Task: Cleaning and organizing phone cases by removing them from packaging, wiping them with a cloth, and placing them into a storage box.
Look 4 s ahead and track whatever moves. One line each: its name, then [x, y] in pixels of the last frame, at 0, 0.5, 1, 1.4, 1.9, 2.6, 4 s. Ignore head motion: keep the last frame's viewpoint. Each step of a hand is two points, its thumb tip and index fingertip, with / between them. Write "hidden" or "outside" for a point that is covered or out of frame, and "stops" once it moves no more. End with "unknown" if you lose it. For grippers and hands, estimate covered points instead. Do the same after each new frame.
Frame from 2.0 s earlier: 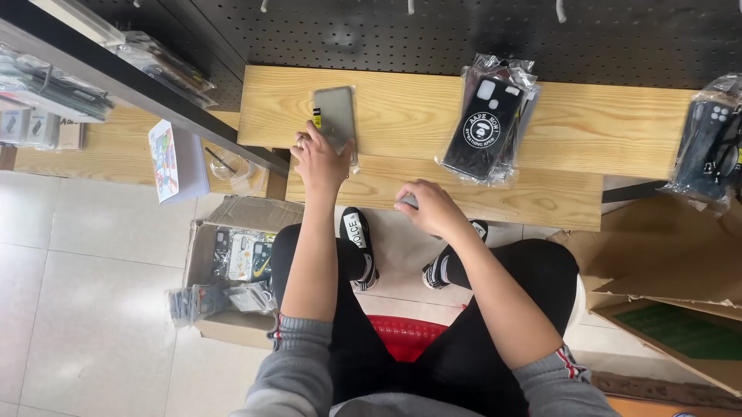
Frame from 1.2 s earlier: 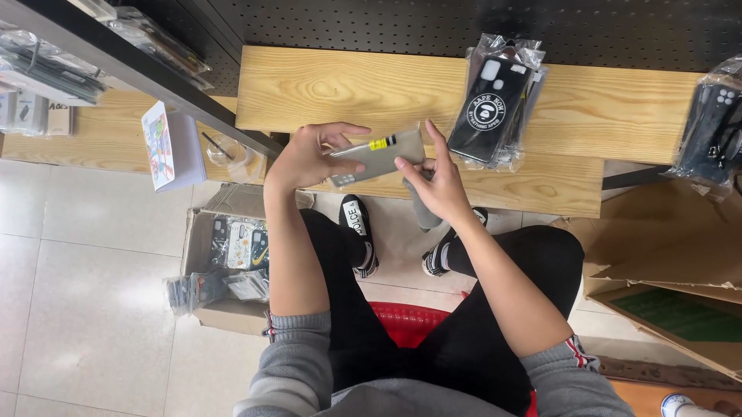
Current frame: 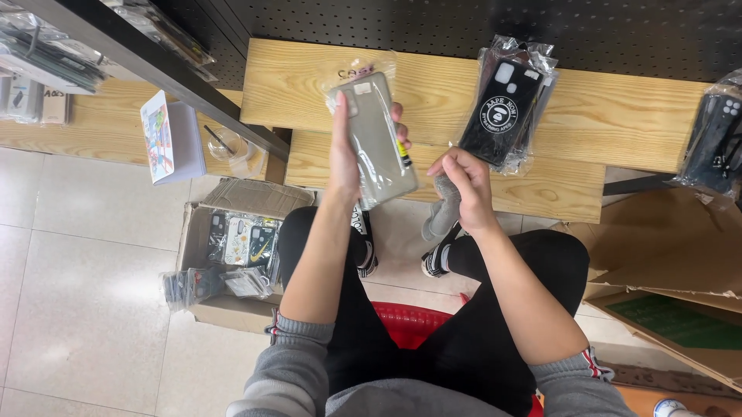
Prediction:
translucent gray phone case in plastic sleeve: [374, 138] [391, 136] [397, 143] [401, 143] [398, 147] [390, 140] [370, 132]
gray cleaning cloth: [444, 206] [466, 176] [460, 160] [466, 136] [442, 146] [477, 141] [390, 166]
left hand: [334, 93]/[394, 101] [394, 104]/[414, 108] [399, 107]/[425, 116] [386, 100]/[438, 121] [358, 96]/[414, 101] [348, 97]/[407, 98] [331, 103]/[331, 93]
right hand: [446, 158]/[430, 173] [485, 125]/[469, 139] [471, 136]/[478, 122] [479, 122]/[501, 115] [426, 146]/[433, 131] [508, 133]/[521, 137] [374, 192]/[369, 184]

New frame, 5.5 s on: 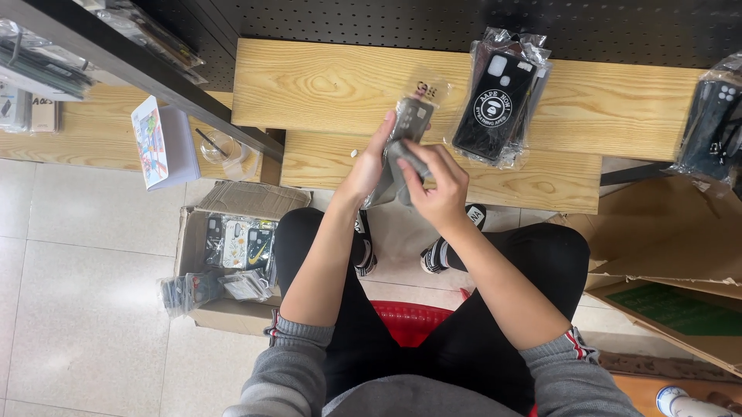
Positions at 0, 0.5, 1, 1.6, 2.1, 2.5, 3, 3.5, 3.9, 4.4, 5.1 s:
translucent gray phone case in plastic sleeve: [398, 144] [389, 138] [401, 153] [392, 142] [375, 134] [389, 140] [365, 127] [392, 144] [378, 135] [386, 138] [369, 130]
gray cleaning cloth: [405, 167] [393, 168] [420, 155] [403, 165] [389, 174] [411, 162] [397, 166] [434, 144] [416, 152] [415, 153] [401, 166]
left hand: [405, 102]/[413, 100] [370, 107]/[404, 103] [399, 113]/[410, 111] [384, 109]/[421, 112] [349, 106]/[389, 99] [370, 105]/[418, 102] [329, 96]/[373, 80] [383, 99]/[383, 107] [362, 90]/[370, 82] [383, 96]/[387, 103] [364, 86]/[368, 88]
right hand: [400, 159]/[401, 143] [385, 164]/[391, 149] [412, 147]/[415, 138] [397, 159]/[397, 152] [382, 173]/[382, 163] [405, 154]/[406, 145] [392, 165]/[388, 156] [427, 136]/[431, 130] [410, 149]/[411, 139] [410, 150]/[409, 143] [394, 166]/[392, 156]

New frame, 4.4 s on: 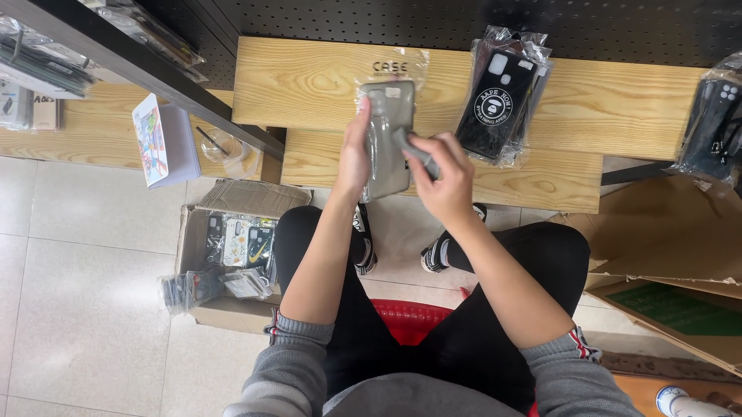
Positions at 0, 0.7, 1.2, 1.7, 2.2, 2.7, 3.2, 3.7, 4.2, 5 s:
translucent gray phone case in plastic sleeve: [386, 138] [369, 130] [396, 146] [398, 157] [374, 135] [393, 145] [400, 146] [412, 143] [403, 147] [398, 152]
gray cleaning cloth: [415, 153] [401, 165] [430, 144] [420, 164] [384, 181] [411, 163] [431, 150] [440, 143] [418, 157] [418, 160]
left hand: [383, 95]/[387, 102] [364, 85]/[368, 88] [377, 100]/[387, 100] [402, 103]/[426, 107] [337, 106]/[395, 114] [381, 104]/[422, 116] [409, 107]/[422, 114] [415, 136]/[432, 146] [401, 115]/[418, 123] [380, 109]/[429, 115]
right hand: [410, 149]/[409, 143] [395, 165]/[393, 156] [422, 137]/[423, 129] [417, 148]/[416, 138] [381, 180]/[372, 170] [403, 155]/[405, 148] [430, 139]/[430, 129] [435, 132]/[438, 125] [407, 150]/[409, 141] [413, 151]/[413, 142]

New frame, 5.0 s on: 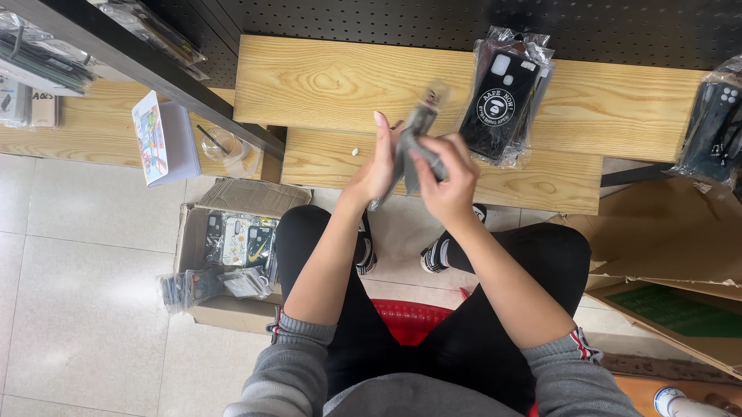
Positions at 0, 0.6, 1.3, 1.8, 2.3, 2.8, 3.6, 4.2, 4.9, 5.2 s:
translucent gray phone case in plastic sleeve: [401, 151] [367, 132] [358, 129] [400, 155] [394, 144] [401, 163] [408, 170] [386, 135] [383, 132] [401, 148]
gray cleaning cloth: [421, 159] [382, 180] [393, 175] [443, 145] [432, 151] [431, 150] [448, 150] [398, 178] [401, 176] [424, 159]
left hand: [384, 107]/[432, 114] [340, 92]/[387, 100] [326, 89]/[369, 89] [394, 103]/[396, 125] [380, 97]/[395, 126] [409, 121]/[411, 101] [431, 125]/[424, 133] [364, 99]/[407, 101] [355, 95]/[404, 94] [412, 96]/[416, 115]
right hand: [416, 150]/[416, 141] [383, 179]/[377, 170] [387, 172]/[381, 162] [437, 127]/[440, 120] [423, 140]/[427, 134] [422, 136]/[426, 133] [448, 124]/[451, 119] [388, 171]/[386, 162] [389, 169]/[390, 160] [416, 146]/[419, 138]

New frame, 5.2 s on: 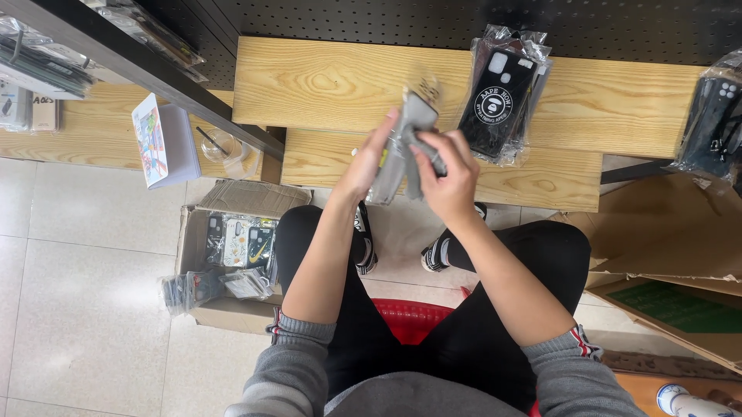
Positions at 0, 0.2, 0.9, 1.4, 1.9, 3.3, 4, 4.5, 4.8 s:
translucent gray phone case in plastic sleeve: [399, 147] [405, 165] [379, 134] [404, 157] [353, 124] [404, 136] [394, 140] [373, 126] [340, 114]
gray cleaning cloth: [422, 158] [439, 148] [409, 166] [447, 143] [395, 180] [456, 138] [438, 149] [419, 158] [399, 169]
left hand: [409, 95]/[414, 114] [431, 122]/[444, 124] [351, 94]/[387, 95] [414, 108]/[411, 124] [320, 89]/[366, 73] [366, 103]/[398, 106] [388, 110]/[408, 121] [367, 82]/[358, 102] [309, 83]/[311, 94]
right hand: [414, 145]/[416, 137] [435, 129]/[440, 122] [398, 159]/[401, 151] [444, 126]/[448, 120] [385, 175]/[386, 165] [450, 123]/[451, 117] [431, 139]/[433, 133] [407, 150]/[411, 143] [397, 172]/[389, 161]

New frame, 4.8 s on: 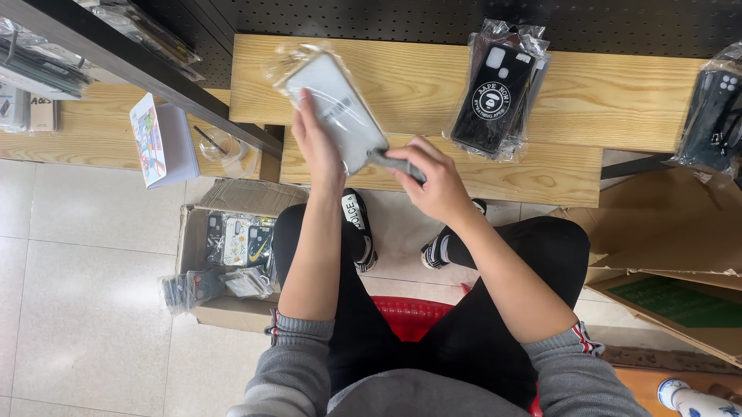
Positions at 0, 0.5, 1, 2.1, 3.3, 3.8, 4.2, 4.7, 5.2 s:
translucent gray phone case in plastic sleeve: [336, 111] [345, 112] [368, 121] [507, 88] [468, 133] [457, 121] [456, 111] [447, 123] [345, 146]
gray cleaning cloth: [397, 166] [587, 97] [587, 87] stops
stack of packaged phone cases with black logo case: [497, 91] [497, 91] [497, 91] [497, 91] [471, 112] [467, 79] [458, 77] [450, 94] [352, 115]
left hand: [304, 80]/[307, 91] [312, 93]/[317, 91] [343, 96]/[349, 93] [449, 136]/[447, 102] [471, 96]/[432, 113] [478, 136]/[438, 56] [468, 122]/[423, 55] [462, 125]/[426, 72] [326, 113]/[340, 110]
right hand: [394, 168]/[386, 158] [635, 73]/[635, 77] [636, 81]/[651, 68] [542, 88]/[549, 73] [441, 141]/[476, 112] [445, 140]/[517, 60] [433, 130]/[437, 103] [425, 144]/[452, 95] [432, 169]/[398, 119]

